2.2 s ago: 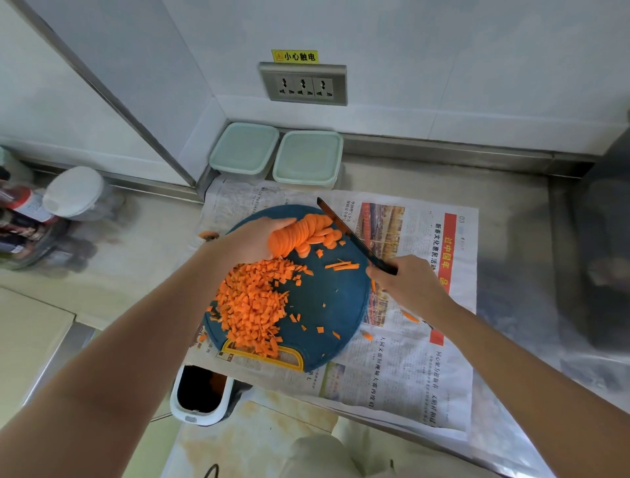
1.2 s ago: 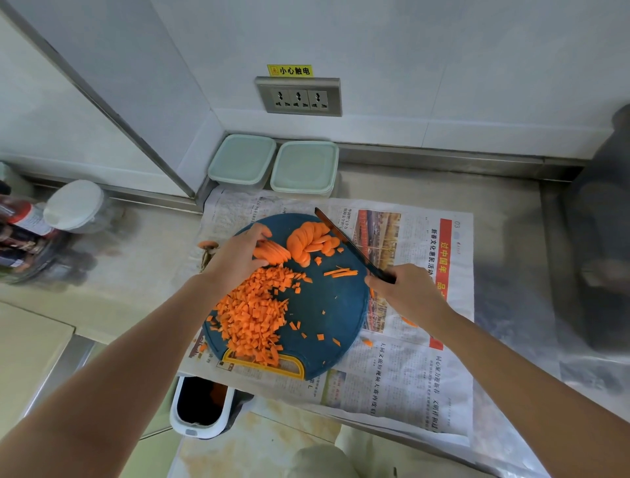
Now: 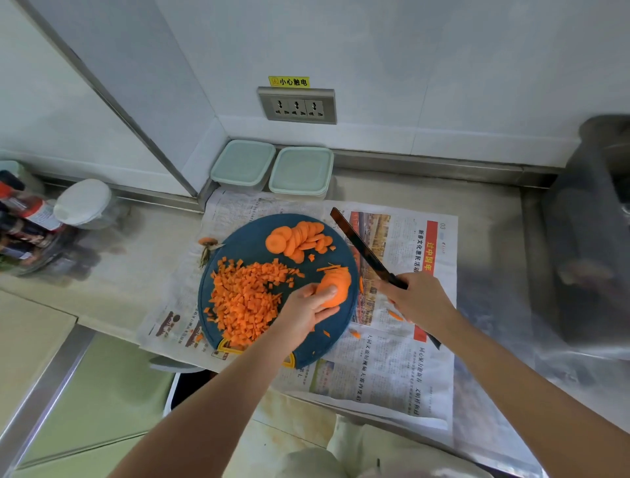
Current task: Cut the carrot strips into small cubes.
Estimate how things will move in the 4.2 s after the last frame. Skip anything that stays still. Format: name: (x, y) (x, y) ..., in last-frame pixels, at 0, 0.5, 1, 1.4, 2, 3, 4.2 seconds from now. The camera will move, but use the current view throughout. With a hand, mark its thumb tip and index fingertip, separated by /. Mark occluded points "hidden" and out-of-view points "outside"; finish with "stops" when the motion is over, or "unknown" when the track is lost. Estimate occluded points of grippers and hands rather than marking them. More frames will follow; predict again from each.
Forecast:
black kitchen knife: (372, 259) (365, 259) (358, 296) (350, 299) (343, 302) (332, 299) (332, 297)
small stack of cut carrot pieces: (335, 287) (276, 271) (311, 298) stops
left hand: (337, 287)/(335, 287) (278, 270)/(280, 269) (323, 309)/(297, 286) (316, 309)/(302, 283) (319, 304)/(291, 276) (325, 310)/(315, 296) (325, 311)/(317, 298)
right hand: (375, 279)/(391, 301) (370, 283)/(384, 303) (378, 307)/(409, 343) (372, 312)/(401, 346) (362, 308)/(392, 342) (353, 311)/(370, 348) (350, 304)/(378, 336)

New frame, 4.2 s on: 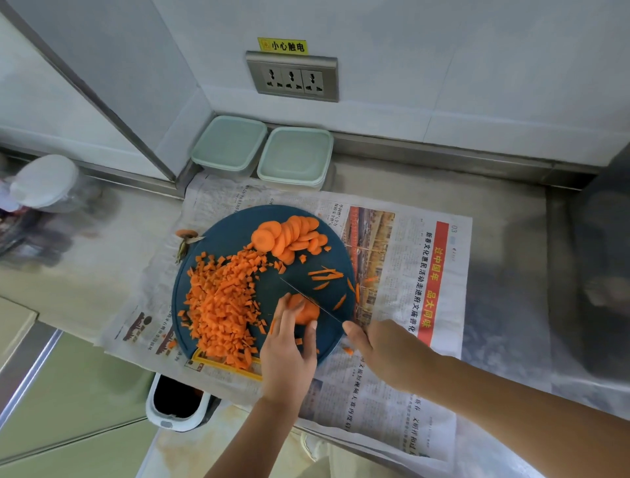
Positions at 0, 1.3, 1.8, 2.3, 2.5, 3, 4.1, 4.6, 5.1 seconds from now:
black kitchen knife: (323, 309) (314, 304) (322, 313) (318, 309) (310, 306) (319, 310) (315, 313) (320, 312) (307, 315)
left hand: (315, 324)/(307, 306) (314, 322)/(302, 307) (316, 323)/(300, 310) (312, 324)/(302, 310) (312, 324)/(301, 309) (313, 324)/(297, 313) stops
right hand: (343, 318)/(374, 358) (336, 313)/(366, 351) (345, 321)/(380, 355) (339, 318)/(371, 351) (330, 313)/(360, 348) (340, 316)/(368, 355) (327, 312)/(351, 348) (337, 314)/(366, 352) (326, 326)/(356, 364)

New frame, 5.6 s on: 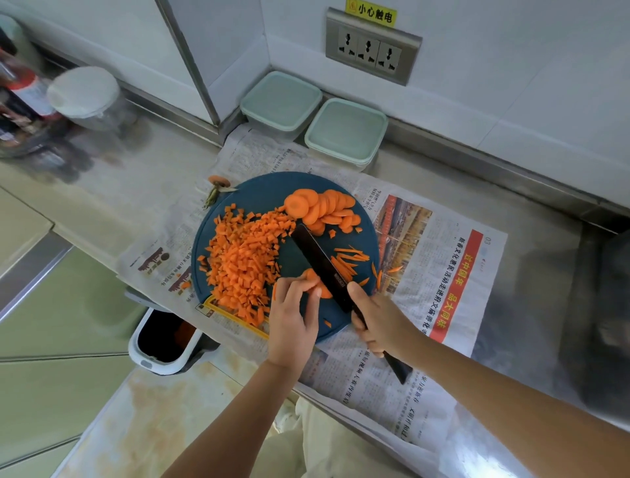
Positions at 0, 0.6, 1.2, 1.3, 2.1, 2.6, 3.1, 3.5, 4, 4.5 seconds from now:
black kitchen knife: (333, 280) (333, 295) (319, 285) (321, 284) (313, 282) (338, 294) (334, 294) (331, 291) (325, 288) (327, 296)
small stack of cut carrot pieces: (320, 281) (328, 276) (329, 277) (329, 276) (327, 278) (334, 274) (335, 275) (333, 275) stops
left hand: (314, 289)/(314, 282) (316, 290)/(307, 282) (314, 292)/(306, 287) (315, 290)/(307, 284) (316, 286)/(311, 301) (318, 283)/(313, 300) (318, 279)/(312, 297) (311, 277)/(309, 300) (313, 276)/(308, 298) (315, 284)/(312, 296)
right hand: (346, 283)/(366, 324) (351, 307)/(377, 351) (337, 305)/(354, 338) (338, 300)/(358, 341) (331, 301)/(345, 343) (357, 306)/(371, 357) (351, 301)/(368, 350) (347, 300)/(369, 347) (340, 294)/(360, 342) (342, 306)/(364, 351)

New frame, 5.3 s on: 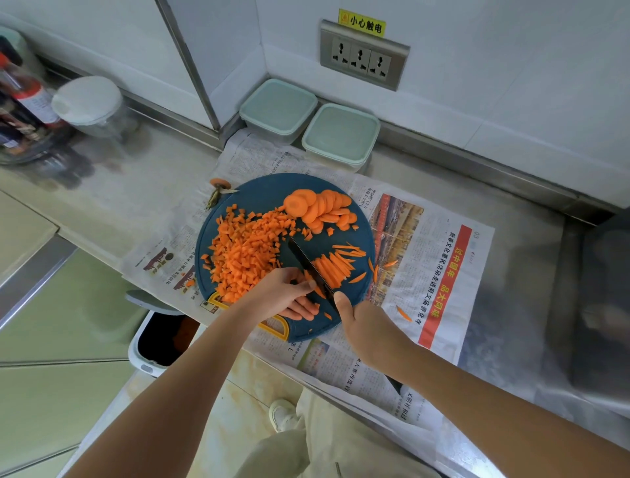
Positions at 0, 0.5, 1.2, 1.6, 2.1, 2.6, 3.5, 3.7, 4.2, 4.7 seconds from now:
black kitchen knife: (320, 282) (322, 282) (398, 236) (400, 239) (401, 242) (387, 255) (382, 258) (384, 258) (389, 260) (369, 270)
small stack of cut carrot pieces: (329, 272) (332, 272) (341, 270) (345, 270) (335, 279) (329, 266) (324, 264) (322, 263) (334, 263) (332, 278)
left hand: (316, 281)/(314, 289) (316, 278)/(314, 286) (343, 242)/(339, 239) (346, 280)/(356, 261) (326, 279)/(340, 281) (350, 264)/(309, 246) (343, 263)/(294, 251) (336, 262)/(298, 252) (344, 265)/(324, 253) (338, 291)/(336, 255)
right hand: (337, 292)/(357, 331) (337, 291)/(357, 334) (410, 238)/(416, 284) (412, 245)/(417, 290) (412, 248)/(418, 292) (401, 263)/(410, 307) (397, 267)/(407, 310) (398, 268)/(407, 311) (402, 269)/(414, 313) (391, 283)/(417, 322)

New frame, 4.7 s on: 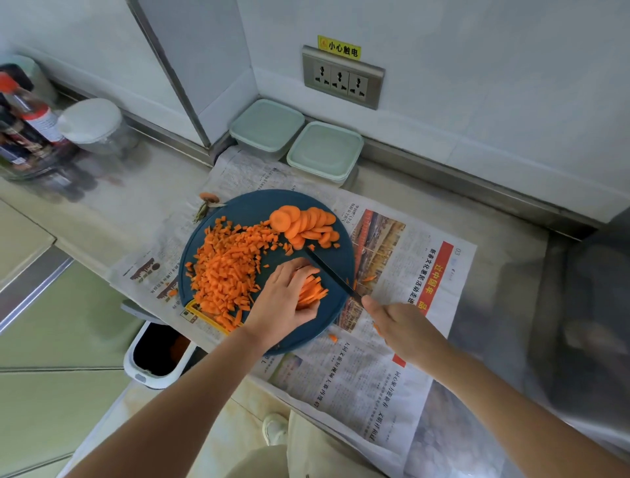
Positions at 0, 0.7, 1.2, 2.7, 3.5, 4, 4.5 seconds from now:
black kitchen knife: (343, 283) (324, 286) (319, 290) (318, 289) (316, 289) (314, 294) (311, 302)
small stack of cut carrot pieces: (310, 291) (305, 290) (296, 296) (296, 296) (300, 294) stops
left hand: (316, 304)/(314, 267) (319, 305)/(289, 267) (259, 281)/(252, 276) (259, 280)/(263, 284) (310, 300)/(280, 276) (314, 303)/(281, 281) (308, 299)/(278, 285)
right hand: (363, 297)/(389, 336) (340, 303)/(363, 341) (337, 305)/(360, 345) (335, 304)/(358, 343) (334, 307)/(355, 345) (331, 310)/(354, 347) (329, 320)/(349, 357)

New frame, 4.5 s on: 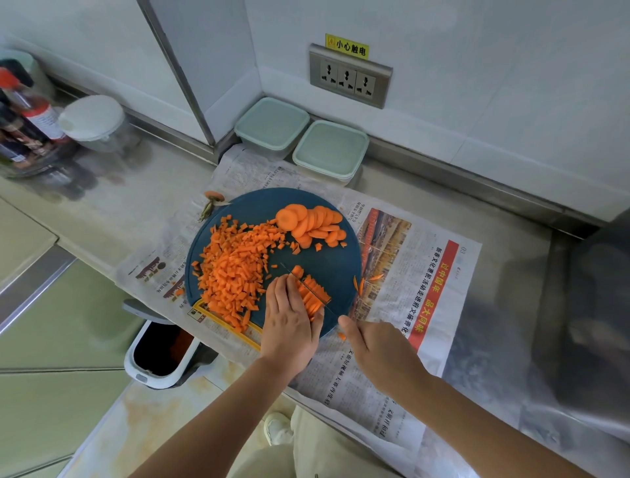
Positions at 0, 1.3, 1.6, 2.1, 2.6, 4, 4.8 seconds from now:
black kitchen knife: (322, 301) (311, 287) (317, 282) (315, 291) (316, 292) (310, 297) (299, 285)
left hand: (317, 298)/(286, 284) (314, 305)/(288, 285) (318, 304)/(290, 277) (320, 307)/(283, 283) (309, 300)/(284, 287) (308, 307)/(281, 288) (307, 307)/(281, 291)
right hand: (341, 318)/(359, 355) (330, 301)/(349, 338) (332, 288)/(351, 327) (337, 309)/(360, 348) (335, 303)/(357, 339) (332, 317)/(356, 355) (316, 300)/(332, 339)

